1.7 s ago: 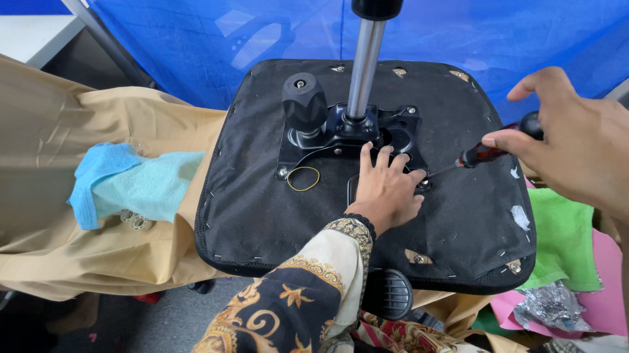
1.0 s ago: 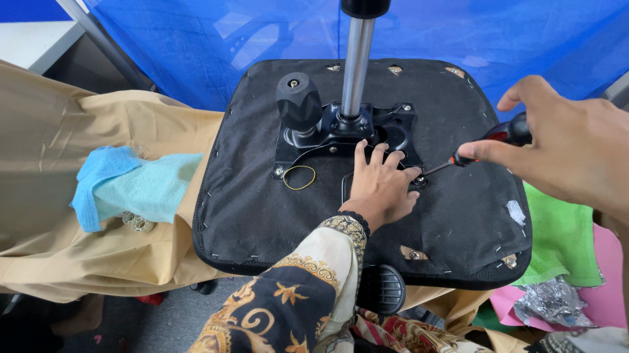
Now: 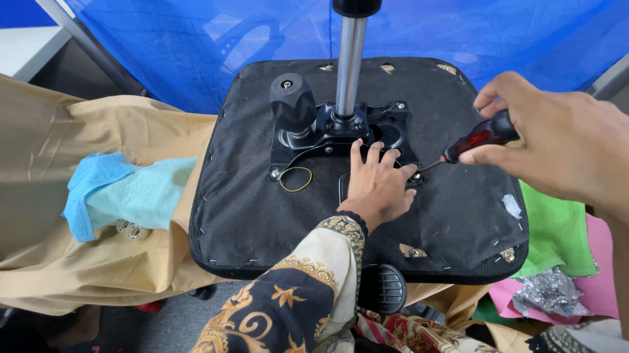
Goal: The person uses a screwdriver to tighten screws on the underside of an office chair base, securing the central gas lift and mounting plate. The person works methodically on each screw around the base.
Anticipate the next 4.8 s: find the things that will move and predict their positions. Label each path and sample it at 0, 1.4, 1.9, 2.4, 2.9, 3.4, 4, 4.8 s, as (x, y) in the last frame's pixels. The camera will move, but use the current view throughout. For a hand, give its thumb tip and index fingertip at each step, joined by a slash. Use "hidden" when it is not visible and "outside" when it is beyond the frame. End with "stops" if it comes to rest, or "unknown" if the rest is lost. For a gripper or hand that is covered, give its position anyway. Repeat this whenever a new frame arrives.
red and black screwdriver: (474, 141) (477, 129) (479, 129) (472, 129) (473, 129) (471, 129) stops
left hand: (411, 193)/(412, 169) (416, 192)/(401, 154) (416, 193)/(402, 154) unknown
right hand: (461, 156)/(488, 101) (483, 137)/(511, 99) (489, 130)/(515, 95) (482, 136)/(515, 94) (484, 132)/(523, 88) (484, 123)/(517, 88) (485, 96)/(492, 66) (492, 90)/(517, 47)

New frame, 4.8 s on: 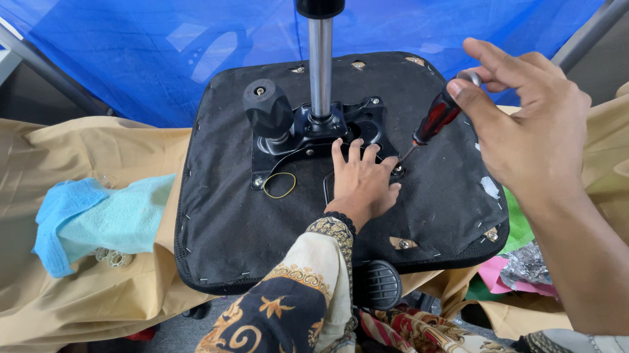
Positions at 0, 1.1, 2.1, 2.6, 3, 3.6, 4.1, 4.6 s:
right hand: (454, 80)/(472, 38) (440, 85)/(449, 55) (458, 83)/(454, 52) (449, 91)/(453, 59) (449, 82)/(449, 66) (450, 81)/(448, 59) (452, 76)/(445, 57) (470, 88)/(443, 65)

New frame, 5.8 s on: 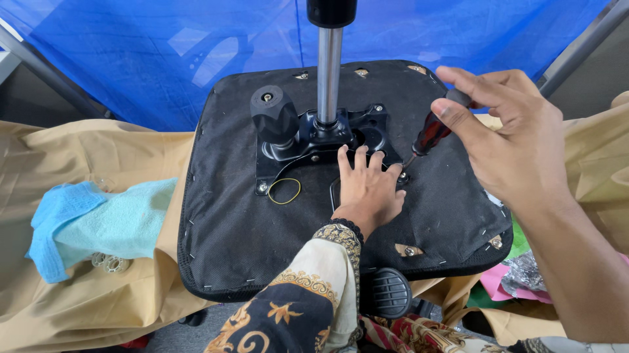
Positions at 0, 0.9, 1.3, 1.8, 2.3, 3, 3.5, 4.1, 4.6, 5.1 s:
red and black screwdriver: (433, 131) (448, 128) (435, 131) (440, 130) (447, 126) (433, 128) (445, 124) (445, 133) (443, 132) (442, 139)
left hand: (401, 193)/(397, 166) (402, 194)/(387, 159) stops
right hand: (439, 105)/(445, 72) (489, 99)/(464, 74) (445, 102)/(450, 68) (450, 95)/(449, 72) (474, 97)/(476, 80) (442, 105)/(442, 75) (468, 102)/(456, 74) (438, 114)/(474, 108) (447, 131)/(459, 96) (449, 137)/(457, 122)

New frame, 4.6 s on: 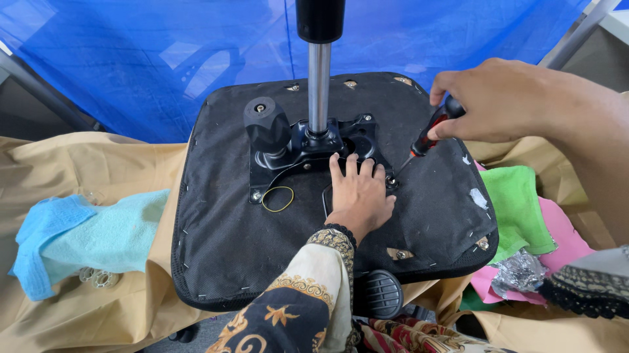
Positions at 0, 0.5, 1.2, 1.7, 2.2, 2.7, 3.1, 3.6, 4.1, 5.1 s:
red and black screwdriver: (429, 136) (429, 143) (437, 139) (419, 140) (425, 142) (426, 143) (433, 150) (428, 141) (431, 144) (442, 147)
left hand: (392, 198)/(377, 165) (392, 197)/(378, 165) (393, 198)/(378, 166) (393, 199)/(387, 170) stops
right hand: (433, 135)/(444, 102) (436, 141)/(443, 127) (426, 115)/(453, 121) (424, 156)/(408, 131) (422, 141)/(439, 109) (438, 158)/(418, 134) (423, 136)/(455, 138) (434, 157)/(420, 129) (432, 145)/(434, 123) (428, 120)/(476, 144)

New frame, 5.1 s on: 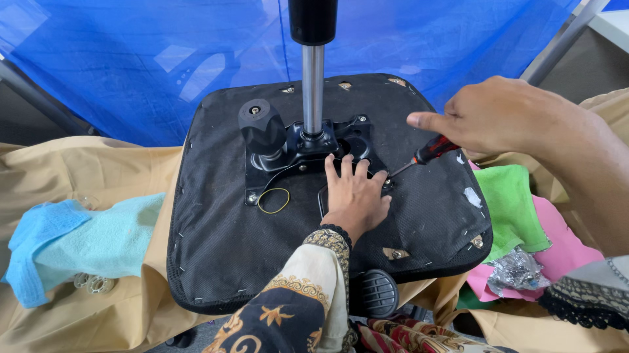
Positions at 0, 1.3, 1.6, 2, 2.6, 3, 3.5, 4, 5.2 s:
red and black screwdriver: (435, 147) (420, 137) (426, 140) (432, 147) (424, 146) (423, 141) (428, 142) (427, 143) (424, 137)
right hand: (421, 120)/(469, 143) (421, 149)/(426, 116) (439, 146)/(427, 130) (429, 134)/(451, 125) (415, 147)/(450, 126) (421, 150)/(428, 122) (429, 160)/(441, 118) (422, 159)/(425, 128) (426, 149)/(424, 107)

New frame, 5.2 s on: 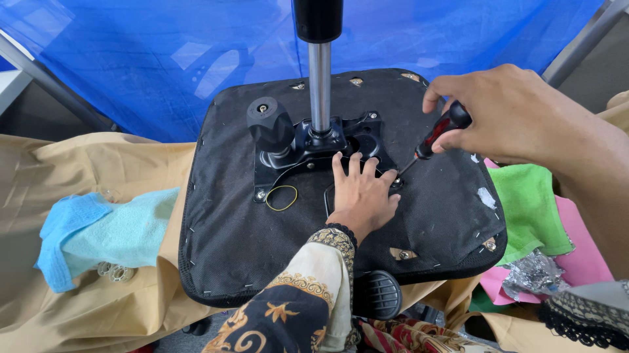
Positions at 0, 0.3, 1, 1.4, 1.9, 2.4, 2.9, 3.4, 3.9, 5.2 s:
red and black screwdriver: (434, 136) (429, 141) (432, 139) (438, 141) (441, 144) (430, 150) (436, 147) (450, 144) (445, 146) (432, 141)
right hand: (436, 149)/(435, 104) (433, 156)/(411, 117) (428, 153)/(420, 122) (437, 160)/(424, 115) (446, 150)/(448, 128) (414, 166)/(429, 144) (439, 161)/(447, 132) (456, 160)/(445, 114) (449, 140)/(451, 105) (457, 146)/(444, 137)

